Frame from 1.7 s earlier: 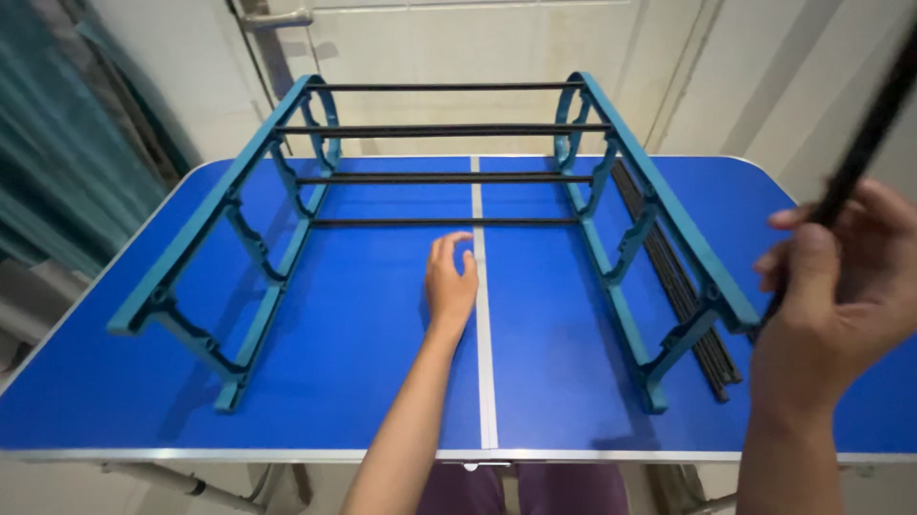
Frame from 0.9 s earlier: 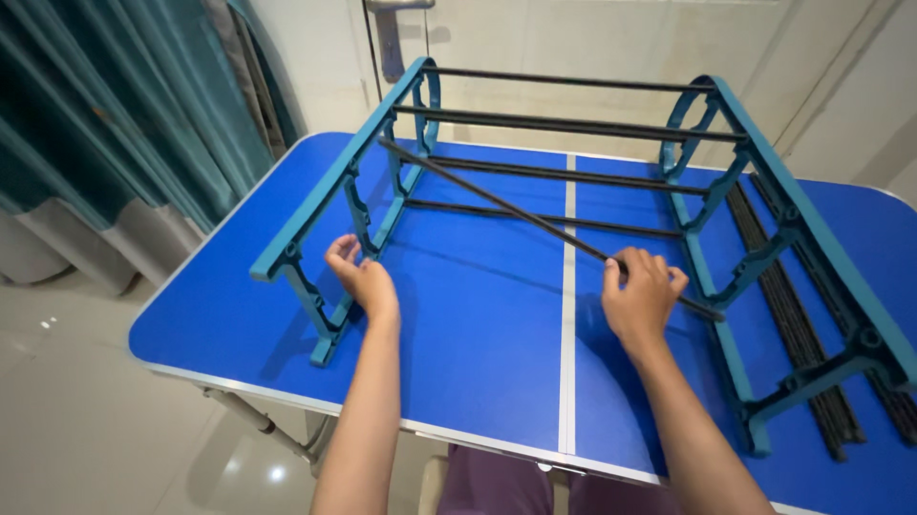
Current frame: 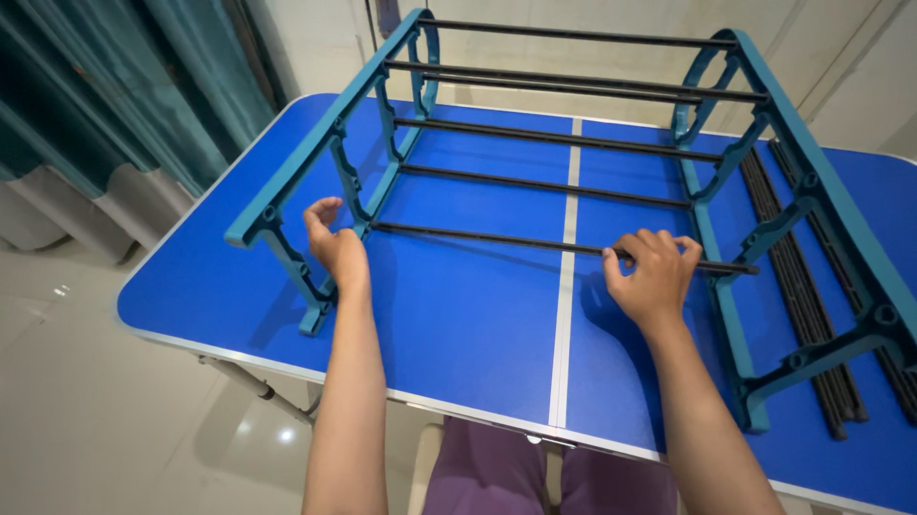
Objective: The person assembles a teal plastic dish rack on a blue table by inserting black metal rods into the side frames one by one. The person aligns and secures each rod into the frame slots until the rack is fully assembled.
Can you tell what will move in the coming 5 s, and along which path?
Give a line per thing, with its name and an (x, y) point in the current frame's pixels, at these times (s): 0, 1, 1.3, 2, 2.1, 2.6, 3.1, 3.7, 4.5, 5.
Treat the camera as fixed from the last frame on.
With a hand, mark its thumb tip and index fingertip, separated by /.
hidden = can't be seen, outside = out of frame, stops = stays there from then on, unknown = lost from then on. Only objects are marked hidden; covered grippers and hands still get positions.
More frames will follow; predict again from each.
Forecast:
black metal rod: (552, 245) (552, 245) (550, 249) (541, 249) (537, 254) (535, 253) (539, 255) (548, 248) stops
teal plastic side frame: (347, 179) (347, 178) (348, 178) (347, 174) (346, 172) (346, 173) (369, 181) stops
left hand: (343, 237)/(333, 204) (363, 233)/(342, 207) (378, 233)/(348, 212) (371, 226)/(342, 215) (372, 226)/(343, 215) (372, 227)/(345, 215) (460, 228)/(463, 208) (526, 252)/(550, 242) stops
right hand: (608, 251)/(616, 257) (607, 252)/(613, 257) (603, 259)/(604, 258) (598, 261)/(601, 251) (595, 270)/(597, 254) (629, 266)/(624, 255) (685, 279)/(682, 265) (724, 287)/(717, 269) (731, 283)/(745, 273) (730, 284)/(742, 273)

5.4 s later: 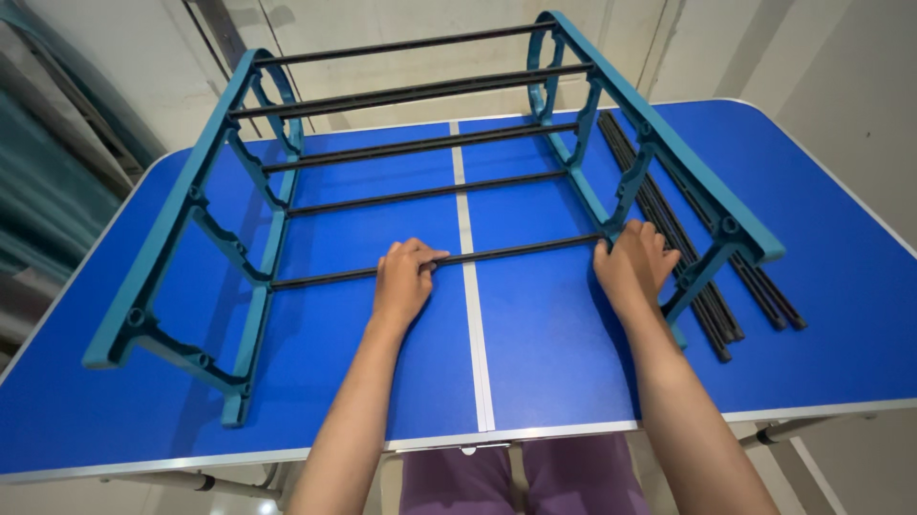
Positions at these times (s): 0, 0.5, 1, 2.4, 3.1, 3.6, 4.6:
black metal rod: (444, 260) (443, 261) (445, 259) (433, 253) (434, 253) (436, 259) (432, 275)
black metal rod: hidden hidden hidden (693, 182) (702, 174) outside (407, 221)
left hand: (426, 264)/(446, 255) (432, 264)/(448, 254) (435, 265)/(450, 253) (428, 262)/(439, 249) (430, 262)/(439, 249) (416, 269)/(444, 252) (415, 241)/(403, 208)
right hand: (602, 245)/(625, 238) (593, 238)/(627, 233) (592, 236)/(623, 229) (757, 261)/(764, 240) (765, 279)/(766, 274) (857, 246)/(838, 236) (550, 232)/(542, 228)

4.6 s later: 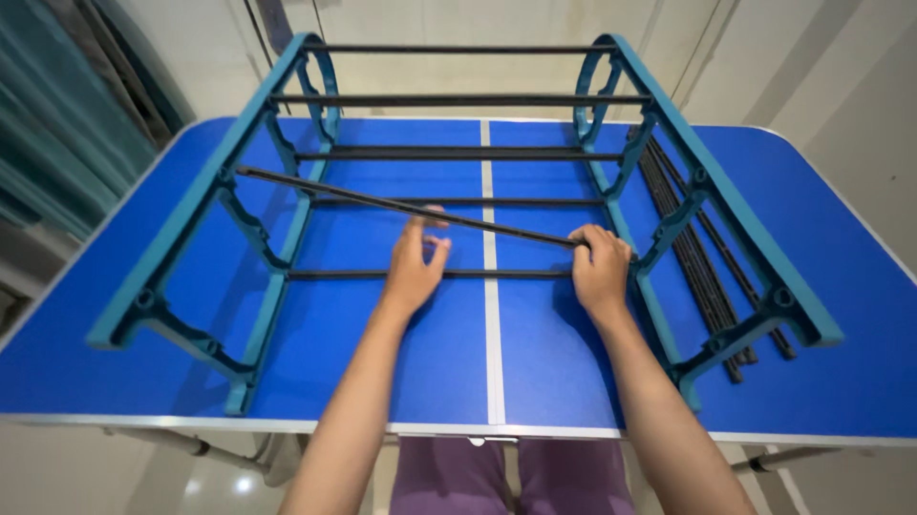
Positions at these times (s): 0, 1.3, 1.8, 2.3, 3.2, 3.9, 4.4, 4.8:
black metal rod: (437, 216) (457, 236) (459, 235) stops
left hand: (447, 239)/(439, 204) (323, 218)/(259, 223) (313, 220)/(263, 221) (324, 226)/(277, 215) (308, 225)/(278, 230) (261, 234)/(247, 231) stops
right hand: (581, 246)/(574, 240) (595, 247)/(587, 240) (599, 239)/(590, 240) (603, 241)/(594, 244) (604, 242)/(593, 249) (605, 240)/(593, 247) (606, 241)/(593, 246) (611, 242)/(595, 239)

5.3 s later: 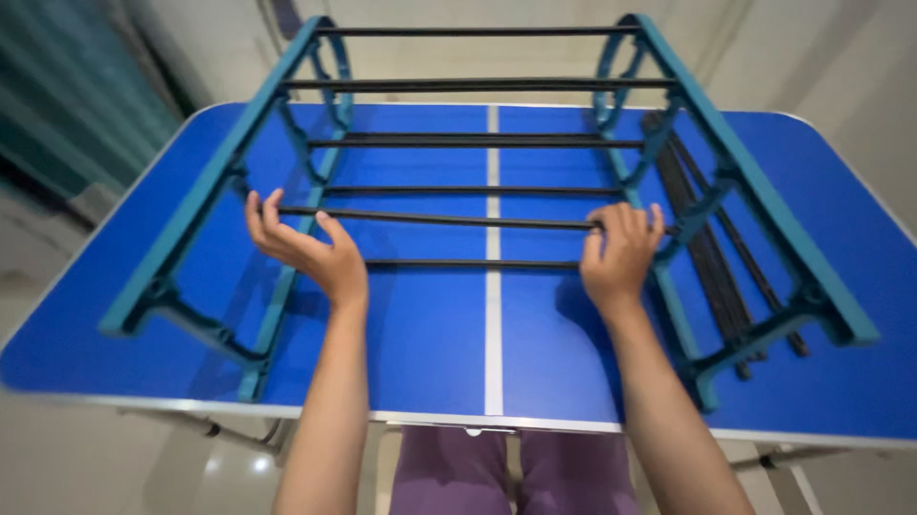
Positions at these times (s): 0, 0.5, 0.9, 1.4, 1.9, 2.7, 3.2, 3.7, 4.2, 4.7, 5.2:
teal plastic side frame: (254, 207) (280, 205) stops
left hand: (321, 217)/(278, 198) (410, 220)/(410, 215) (405, 213)/(403, 207) (399, 209)/(400, 205) (400, 207)/(400, 206) (400, 212)/(402, 209) (404, 214)/(403, 209) (404, 215)/(404, 211) (444, 224)/(449, 216) stops
right hand: (594, 232)/(592, 223) (595, 233)/(590, 223) (630, 241)/(629, 219) (659, 231)/(676, 224) (657, 233)/(677, 218) (655, 230)/(673, 220) (657, 231)/(676, 222) (660, 230)/(668, 225) (661, 230)/(686, 216) (664, 229)/(701, 220) (660, 230)/(688, 214)

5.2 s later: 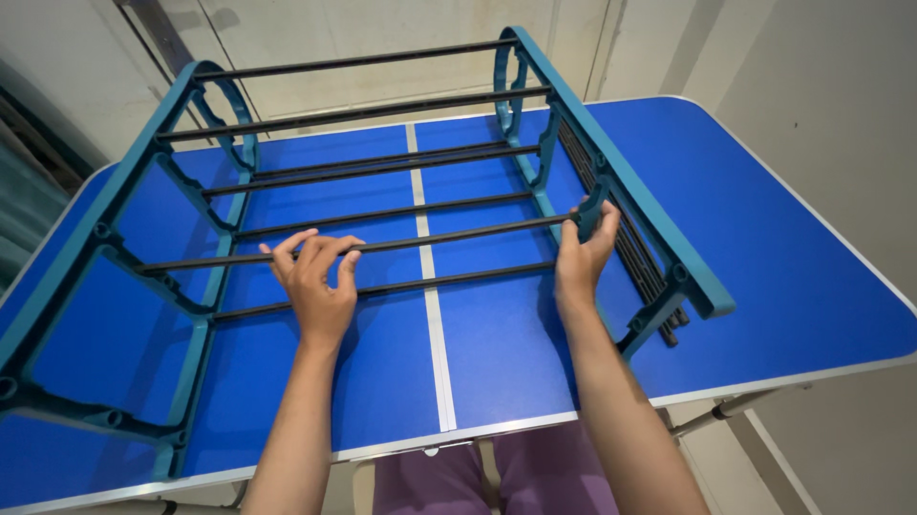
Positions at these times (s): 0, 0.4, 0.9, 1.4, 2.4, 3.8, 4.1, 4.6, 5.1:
left hand: (358, 254)/(362, 248) (358, 254)/(360, 247) (359, 252)/(361, 247) (360, 251)/(361, 244) (365, 253)/(366, 245) (250, 275)/(238, 249) (249, 276)/(226, 252) (243, 276)/(190, 255) (245, 274)/(186, 256)
right hand: (567, 221)/(588, 201) (565, 229)/(582, 205) (566, 226)/(580, 207) (571, 221)/(585, 201) (533, 242)/(526, 213) (498, 238)/(482, 230) stops

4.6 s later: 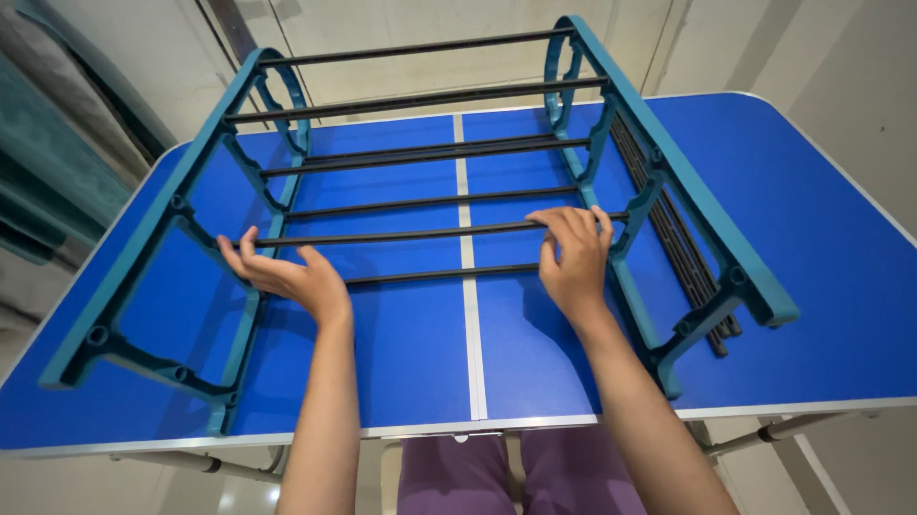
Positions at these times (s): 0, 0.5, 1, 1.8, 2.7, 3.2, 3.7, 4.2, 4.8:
left hand: (298, 253)/(253, 230) (299, 251)/(249, 231) (305, 241)/(259, 231) (234, 264)/(207, 262) (237, 240)/(232, 239) (243, 241)/(234, 239) (211, 269)/(227, 252) (212, 266)/(234, 249) (223, 247)/(237, 237)
right hand: (551, 239)/(531, 220) (545, 237)/(532, 222) (537, 229)/(535, 221) (548, 229)/(543, 222) (553, 229)/(545, 225) (533, 236)/(528, 223) (297, 256)/(290, 232) (226, 253)/(232, 241) (240, 255)/(237, 244)

